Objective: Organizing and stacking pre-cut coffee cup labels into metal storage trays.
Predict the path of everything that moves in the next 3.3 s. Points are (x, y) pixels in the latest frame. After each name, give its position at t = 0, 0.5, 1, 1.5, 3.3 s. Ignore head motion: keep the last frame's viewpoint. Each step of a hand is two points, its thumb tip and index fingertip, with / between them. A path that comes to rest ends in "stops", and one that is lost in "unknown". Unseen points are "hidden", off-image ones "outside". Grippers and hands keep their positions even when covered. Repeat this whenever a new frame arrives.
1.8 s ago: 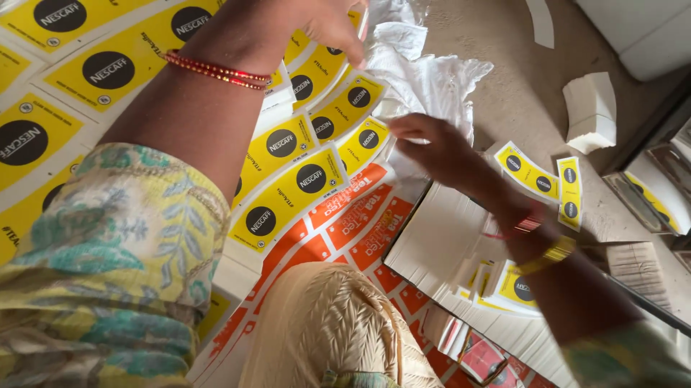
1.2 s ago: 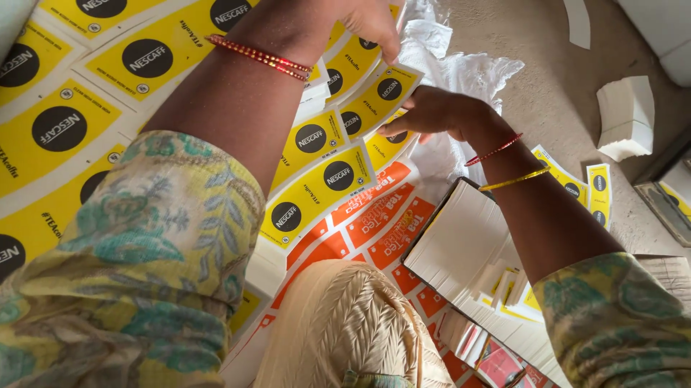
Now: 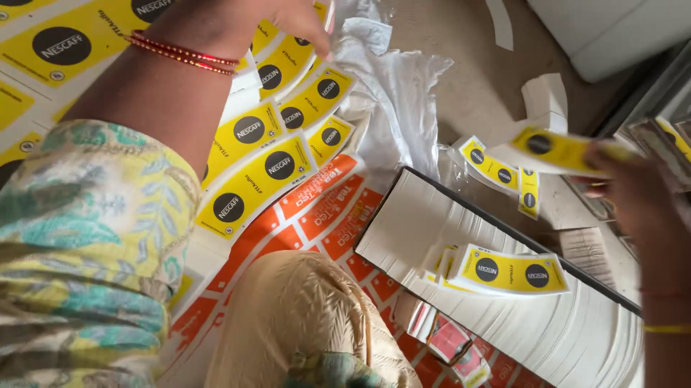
small stack of yellow cup labels: (567, 152) (492, 158) stops
bundle of yellow cup labels: (328, 139) (328, 139) (331, 139) (340, 143) (542, 128)
left hand: (326, 57)/(327, 41) (333, 65)/(315, 59) (330, 67)/(320, 58) (342, 70)/(328, 56) unknown
right hand: (594, 149)/(585, 151) (499, 133)/(507, 116) (341, 143)/(340, 118) (332, 141)/(327, 121) (562, 129)/(564, 138)

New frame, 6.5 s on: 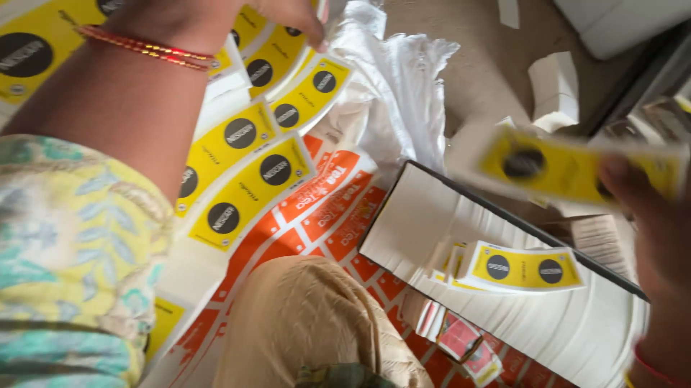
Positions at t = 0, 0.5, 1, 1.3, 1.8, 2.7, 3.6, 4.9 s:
thick stack of yellow cup labels: (518, 268) (518, 268) (518, 268) (528, 268) (525, 271) outside outside outside
thin bundle of yellow cup labels: (572, 172) (543, 267) hidden hidden hidden hidden hidden hidden
single yellow cup label: hidden hidden hidden hidden hidden (581, 331) outside hidden
left hand: (345, 43)/(331, 32) (341, 38)/(319, 30) (359, 61)/(370, 12) (552, 251)/(508, 213) (553, 274)/(485, 257) (339, 380)/(353, 347) outside/(392, 384) outside/(335, 343)
right hand: (601, 177)/(605, 172) (568, 266)/(578, 260) (561, 329)/(559, 307) (547, 319)/(529, 296) (512, 291)/(505, 289) outside/(414, 346) (662, 301)/(671, 280) outside

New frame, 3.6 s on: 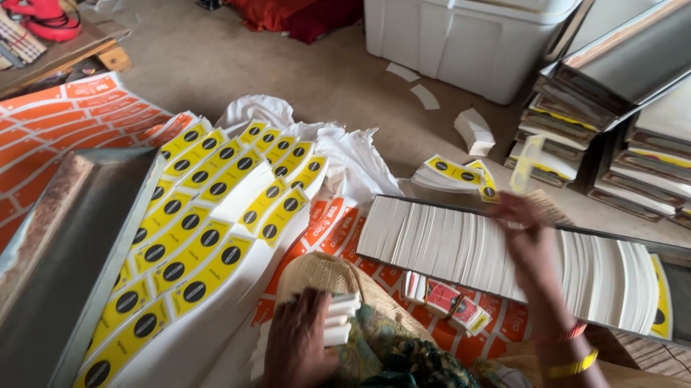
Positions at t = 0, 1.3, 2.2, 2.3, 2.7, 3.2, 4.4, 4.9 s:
thick stack of yellow cup labels: (322, 323) (298, 316) (322, 311) (321, 308) (319, 306) (317, 320) (311, 311) (311, 314)
left hand: (328, 344)/(330, 298) (331, 325)/(298, 286) (310, 336)/(304, 294) (311, 340)/(305, 299) (307, 337)/(300, 295) (302, 332)/(299, 291) (317, 340)/(291, 297) (312, 344)/(290, 300)
right hand: (494, 216)/(496, 204) (310, 354)/(302, 288) (334, 337)/(335, 280) (326, 342)/(335, 285) (327, 340)/(333, 280) (326, 337)/(327, 287) (329, 345)/(349, 278) (325, 369)/(333, 277)

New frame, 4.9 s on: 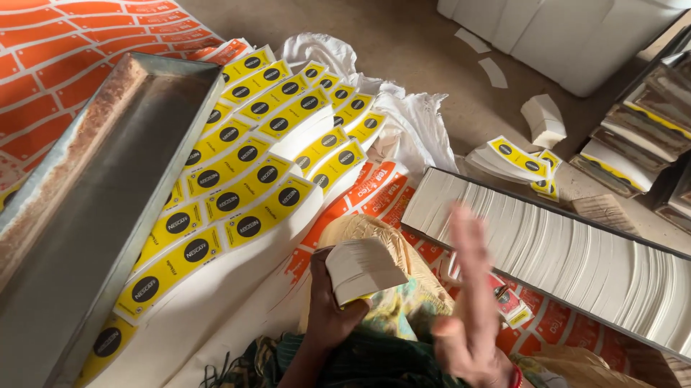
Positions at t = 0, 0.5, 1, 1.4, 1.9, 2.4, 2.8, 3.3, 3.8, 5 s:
thick stack of yellow cup labels: (364, 271) (361, 268) (358, 265) (349, 275) (377, 271) (373, 283) (369, 278) (374, 284) (357, 268) (363, 290)
left hand: (360, 301)/(343, 252) (361, 299)/(342, 251) (360, 300)/(342, 251) (366, 302)/(341, 253) (364, 298)/(363, 252) (366, 298)/(358, 251) (360, 294)/(354, 250) (365, 301)/(359, 257) (364, 296)/(342, 253) (344, 310)/(342, 265)
right hand: (427, 327)/(436, 232) (414, 335)/(399, 233) (414, 313)/(395, 223) (359, 319)/(350, 236) (379, 300)/(386, 247) (372, 300)/(378, 246) (372, 302)/(381, 253) (384, 307)/(379, 249) (395, 329)/(419, 237) (369, 312)/(384, 263)

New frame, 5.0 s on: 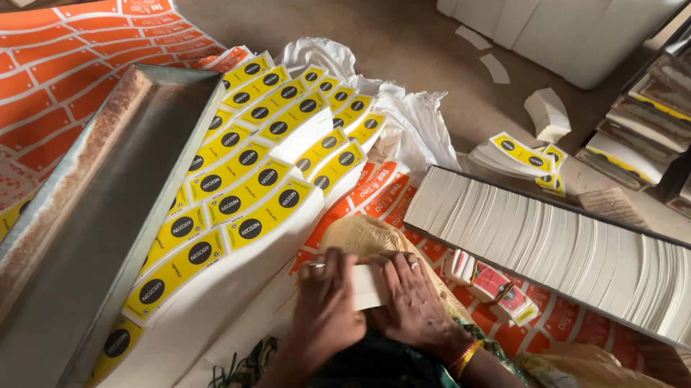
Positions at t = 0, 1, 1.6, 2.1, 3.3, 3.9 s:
thick stack of yellow cup labels: (367, 286) (354, 296) (379, 303) (376, 300) (345, 303) (332, 305)
left hand: (349, 306)/(345, 262) (343, 332)/(335, 256) (399, 355)/(356, 261) (392, 363)/(358, 276) (321, 305)/(320, 250) (308, 288)/(303, 261)
right hand: (374, 307)/(387, 259) (379, 324)/(384, 265) (363, 315)/(377, 260) (356, 316)/(379, 263) (348, 331)/(361, 277) (347, 333)/(360, 277)

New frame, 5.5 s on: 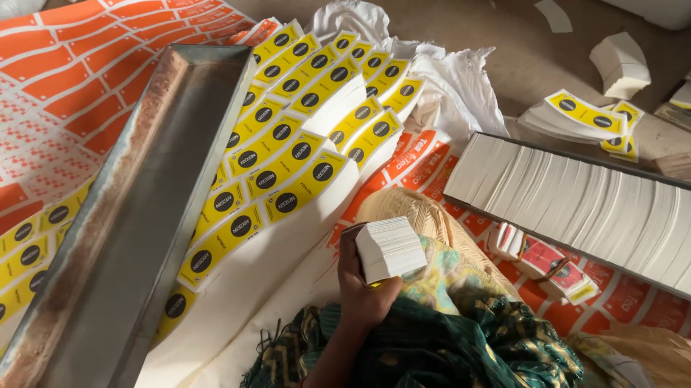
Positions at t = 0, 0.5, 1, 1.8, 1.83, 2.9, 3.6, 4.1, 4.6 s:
thick stack of yellow cup labels: (389, 250) (396, 255) (394, 251) (385, 258) (389, 254) (419, 242) (487, 275) (656, 278) outside
left hand: (396, 274)/(380, 232) (398, 278)/(385, 234) (397, 276)/(382, 231) (405, 275)/(378, 228) (404, 276)/(380, 228) (403, 266)/(403, 223) (479, 309)/(473, 242) (673, 313)/outside outside

